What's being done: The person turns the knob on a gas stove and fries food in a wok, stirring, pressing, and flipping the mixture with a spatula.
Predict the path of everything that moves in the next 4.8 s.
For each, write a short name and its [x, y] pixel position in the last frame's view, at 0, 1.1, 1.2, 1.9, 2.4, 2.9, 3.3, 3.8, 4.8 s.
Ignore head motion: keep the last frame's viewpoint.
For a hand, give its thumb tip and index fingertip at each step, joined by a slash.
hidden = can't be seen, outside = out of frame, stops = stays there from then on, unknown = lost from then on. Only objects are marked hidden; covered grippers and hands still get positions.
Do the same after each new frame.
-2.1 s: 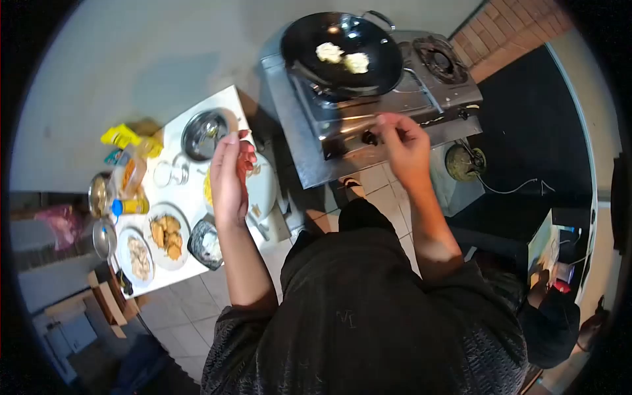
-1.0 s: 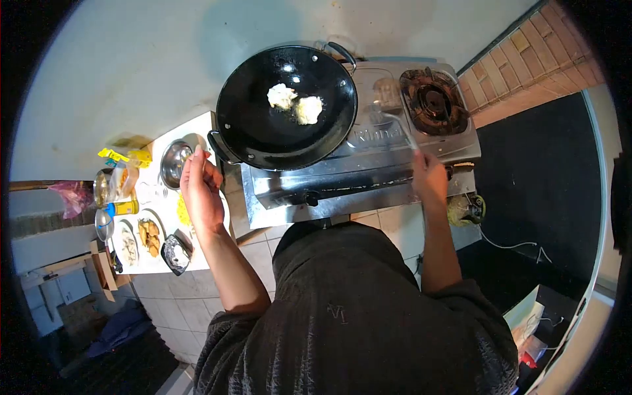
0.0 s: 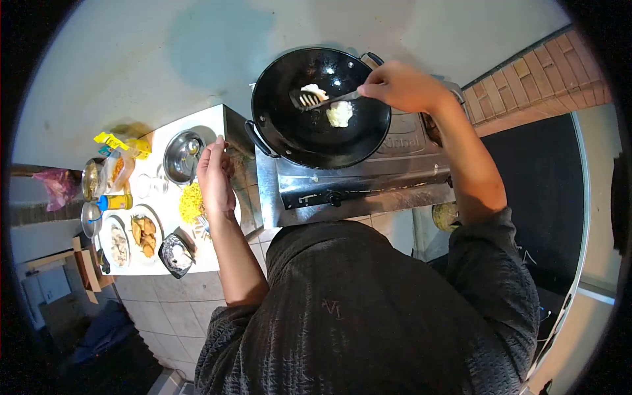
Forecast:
slotted metal spatula: [332, 100] [338, 126] [338, 121] [339, 114] [340, 130] [334, 119] [332, 116] [335, 120] [326, 132]
left hand: [218, 139]/[226, 144] [237, 133]/[242, 141] [239, 134]/[244, 142] [237, 131]/[243, 140] [239, 131]/[244, 139] stops
right hand: [361, 90]/[368, 89] [363, 114]/[369, 115] [362, 113]/[367, 113] [370, 105]/[374, 105] [366, 120]/[370, 120] [360, 122]/[366, 121] [360, 123]/[365, 123] [367, 117]/[370, 123] [360, 141]/[363, 143]

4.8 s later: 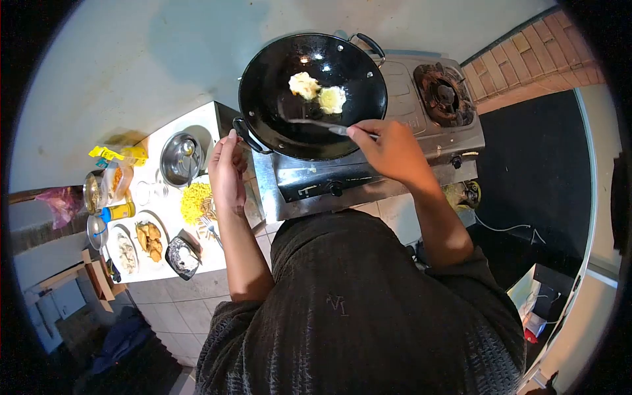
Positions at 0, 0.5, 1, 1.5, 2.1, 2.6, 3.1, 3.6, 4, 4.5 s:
slotted metal spatula: [316, 123] [329, 124] [325, 121] [325, 125] [323, 130] [339, 117] [355, 95] [391, 129] [412, 159] hidden
black stove knob: [335, 188] [335, 188] [335, 188] [335, 188] [335, 188] [335, 188] [335, 188] [343, 197] [338, 193] [337, 193]
right hand: [354, 129]/[358, 131] [355, 135]/[359, 136] [362, 131]/[364, 134] [354, 133]/[357, 135] [357, 135]/[357, 137] [367, 127]/[370, 126] [386, 132]/[388, 118] [419, 150]/[418, 137] [422, 170]/[423, 155] [409, 164]/[410, 151]

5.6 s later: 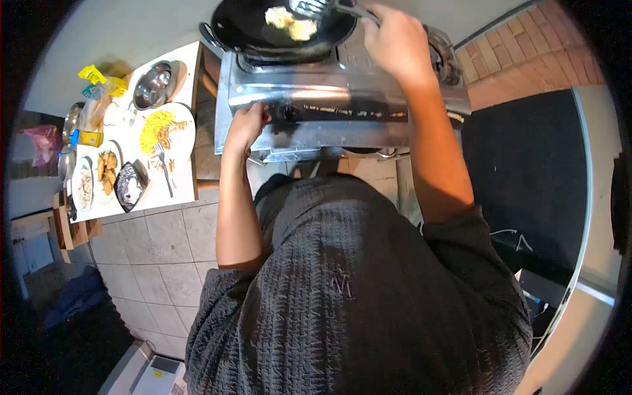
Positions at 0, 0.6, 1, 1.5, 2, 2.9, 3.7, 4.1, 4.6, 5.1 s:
slotted metal spatula: [338, 8] outside [292, 15] [293, 11] [285, 15] [279, 20] [287, 22] [290, 19] [280, 20] [283, 23]
left hand: [262, 102]/[267, 122] [196, 59]/[201, 76] [185, 38]/[189, 54] [191, 29]/[196, 45] [193, 27]/[199, 43] [192, 31]/[199, 46] [195, 28]/[201, 42] stops
right hand: [366, 19]/[365, 6] outside [336, 1]/[344, 9] outside/[335, 4] [316, 4]/[324, 14] [314, 11]/[320, 22] [316, 29]/[318, 36] [315, 28]/[317, 36] [318, 25]/[320, 34] [311, 26]/[312, 33]

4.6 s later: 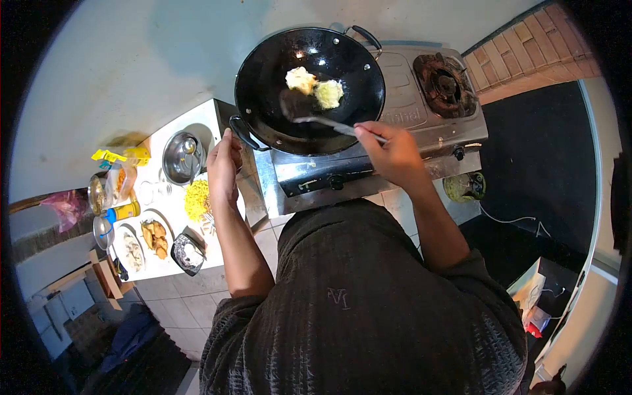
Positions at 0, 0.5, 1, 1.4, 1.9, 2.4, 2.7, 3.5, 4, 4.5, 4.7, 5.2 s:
slotted metal spatula: [321, 120] [325, 124] [322, 117] [321, 124] [367, 63] [366, 47] [366, 57] [335, 111] [328, 125] [329, 128] [332, 120] [339, 114]
left hand: [227, 130]/[238, 146] [226, 127]/[238, 144] [224, 129]/[237, 146] [226, 130]/[236, 145] [227, 130]/[239, 147] [228, 131]/[242, 148] [225, 137]/[237, 151] [220, 145]/[234, 160] [223, 141]/[237, 155] stops
right hand: [363, 131]/[362, 131] [356, 133]/[354, 131] [364, 126]/[362, 127] [362, 126]/[359, 124] [402, 87]/[402, 73] [388, 63]/[386, 58] [387, 70]/[386, 67] [375, 107]/[375, 105] [369, 134]/[367, 134] [364, 135]/[362, 134] [364, 130]/[362, 129] [368, 130]/[366, 129]

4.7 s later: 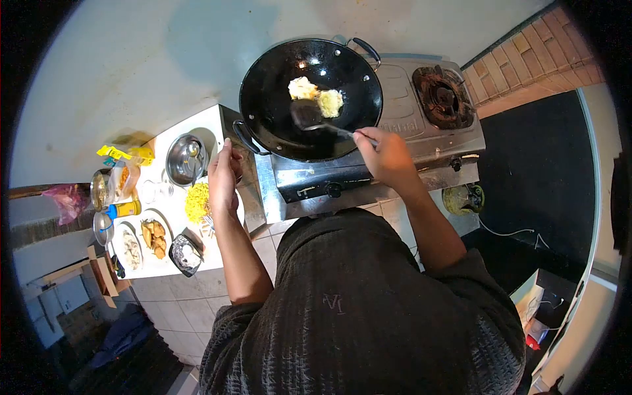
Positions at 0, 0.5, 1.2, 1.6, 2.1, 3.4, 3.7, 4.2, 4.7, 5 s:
slotted metal spatula: [330, 127] [337, 122] [320, 133] [322, 130] [337, 118] [318, 133] [324, 129] [326, 124] [337, 113] [332, 121]

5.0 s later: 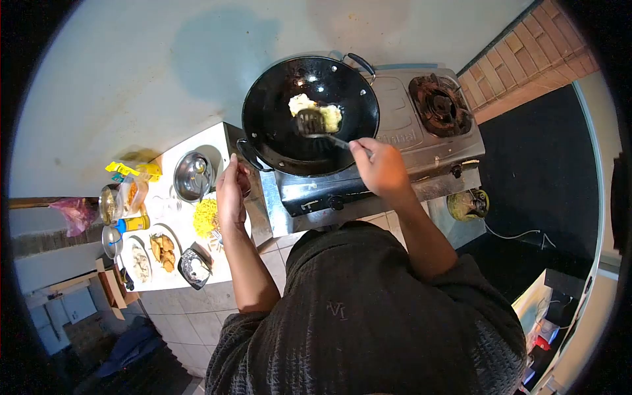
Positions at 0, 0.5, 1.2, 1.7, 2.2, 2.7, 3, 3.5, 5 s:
slotted metal spatula: [330, 137] [328, 133] [321, 147] [331, 138] [336, 129] [322, 139] [330, 137] [324, 144] [349, 97]
right hand: [353, 146]/[354, 150] [363, 142]/[363, 146] [350, 150]/[350, 153] [356, 145]/[358, 147] [363, 142]/[364, 144] [359, 146]/[359, 150] [361, 146]/[361, 147] [357, 146]/[358, 148] [380, 112]/[380, 104]

